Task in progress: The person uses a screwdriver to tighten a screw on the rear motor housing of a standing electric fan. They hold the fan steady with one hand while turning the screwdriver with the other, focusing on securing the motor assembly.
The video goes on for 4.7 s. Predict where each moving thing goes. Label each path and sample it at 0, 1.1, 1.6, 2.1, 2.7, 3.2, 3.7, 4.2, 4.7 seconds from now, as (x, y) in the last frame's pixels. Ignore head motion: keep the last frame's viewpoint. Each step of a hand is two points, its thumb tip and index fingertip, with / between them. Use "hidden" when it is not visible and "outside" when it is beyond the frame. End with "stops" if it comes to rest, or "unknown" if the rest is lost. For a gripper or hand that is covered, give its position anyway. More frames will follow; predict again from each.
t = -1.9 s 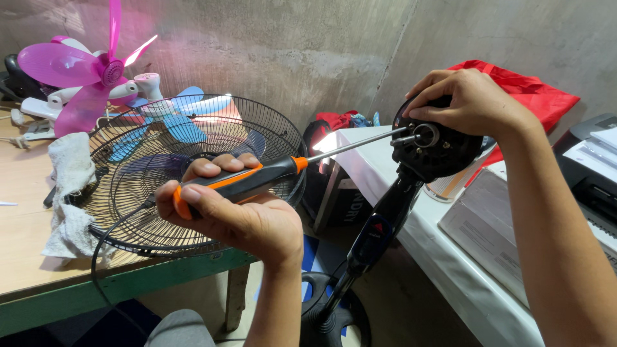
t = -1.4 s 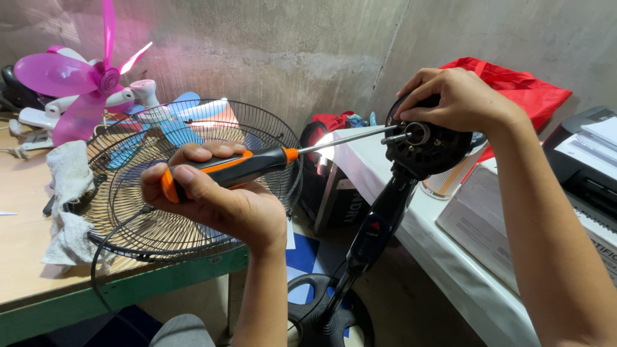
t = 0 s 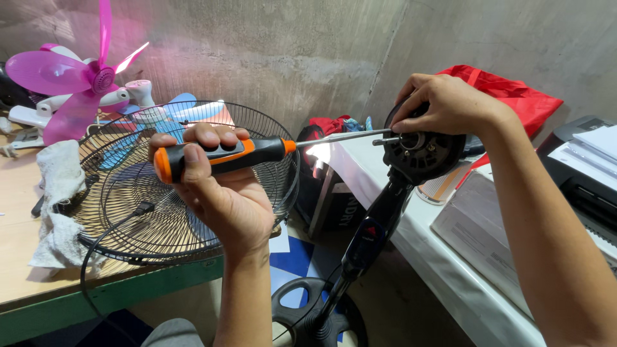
orange and black screwdriver: (271, 149) (264, 139) (263, 142) (268, 143) (269, 153) (268, 157) (266, 159) (267, 157) (265, 140)
left hand: (185, 150)/(179, 140) (188, 151)/(150, 132) (184, 156)/(152, 140) (199, 160)/(161, 147) (144, 175)/(176, 155) (147, 176)/(178, 156) (137, 181)/(175, 157) (149, 165)/(184, 161) (137, 147)/(178, 128)
right hand: (398, 131)/(394, 124) (401, 125)/(396, 121) (393, 133)/(391, 127) (398, 117)/(395, 123) (392, 129)/(394, 125) (394, 127)/(393, 122) (394, 127)/(394, 122) (390, 131)/(391, 125) (391, 131)/(391, 123)

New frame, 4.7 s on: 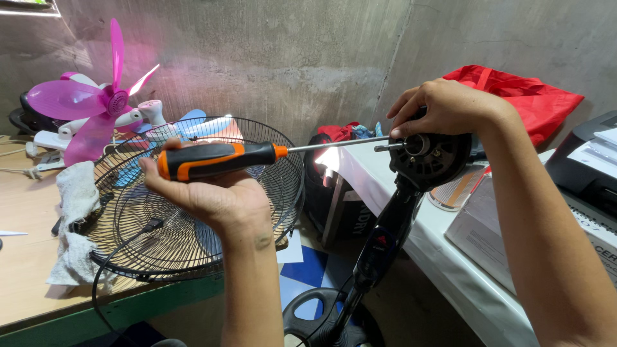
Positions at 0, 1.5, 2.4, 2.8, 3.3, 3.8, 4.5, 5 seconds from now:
orange and black screwdriver: (262, 153) (262, 145) (263, 144) (258, 141) (257, 141) (257, 144) (258, 143) (255, 137)
left hand: (138, 167)/(177, 146) (139, 139)/(172, 135) (139, 145)/(167, 131) (142, 158)/(158, 127) (139, 156)/(143, 126) (139, 151)/(153, 125) (144, 147)/(158, 131) (140, 143)/(158, 127)

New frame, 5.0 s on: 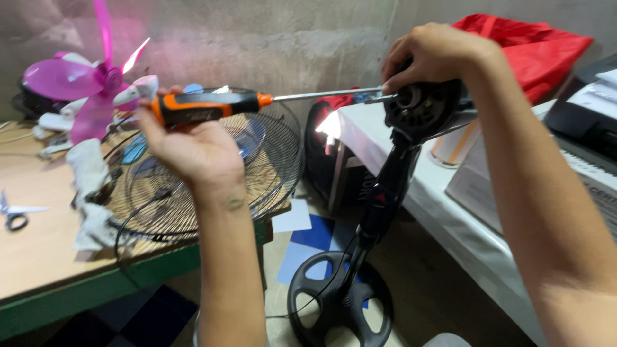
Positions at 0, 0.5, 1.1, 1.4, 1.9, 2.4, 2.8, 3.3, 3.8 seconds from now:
orange and black screwdriver: (248, 101) (253, 104) (256, 106) (260, 111) (260, 117) (254, 120) (251, 113) (255, 116) (258, 118)
left hand: (136, 112)/(151, 95) (157, 108)/(153, 95) (147, 92)/(175, 97) (157, 102)/(150, 86) (159, 116)/(161, 112) (154, 132)/(173, 114) (155, 112)/(163, 103) (137, 119)/(155, 110) (139, 110)/(151, 107)
right hand: (391, 93)/(392, 81) (388, 89)/(393, 71) (389, 89)/(393, 74) (382, 68)/(392, 78) (390, 83)/(398, 74) (397, 96)/(393, 87) stops

